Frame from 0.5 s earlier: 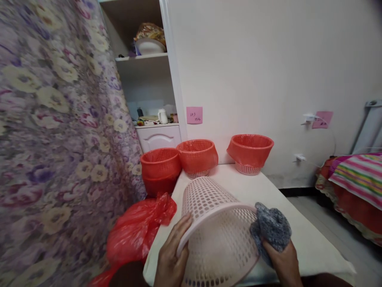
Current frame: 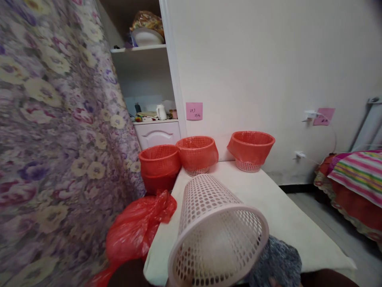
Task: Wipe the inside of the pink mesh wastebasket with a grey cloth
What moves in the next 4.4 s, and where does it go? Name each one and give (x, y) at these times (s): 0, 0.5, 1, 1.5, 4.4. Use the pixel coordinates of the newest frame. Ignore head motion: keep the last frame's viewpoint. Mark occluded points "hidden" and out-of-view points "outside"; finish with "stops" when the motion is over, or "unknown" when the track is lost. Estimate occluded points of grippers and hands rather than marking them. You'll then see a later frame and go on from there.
pink mesh wastebasket: (224, 224) (229, 220) (230, 211) (229, 210) (219, 209)
grey cloth: hidden (245, 254) (227, 203) (216, 209) (211, 221)

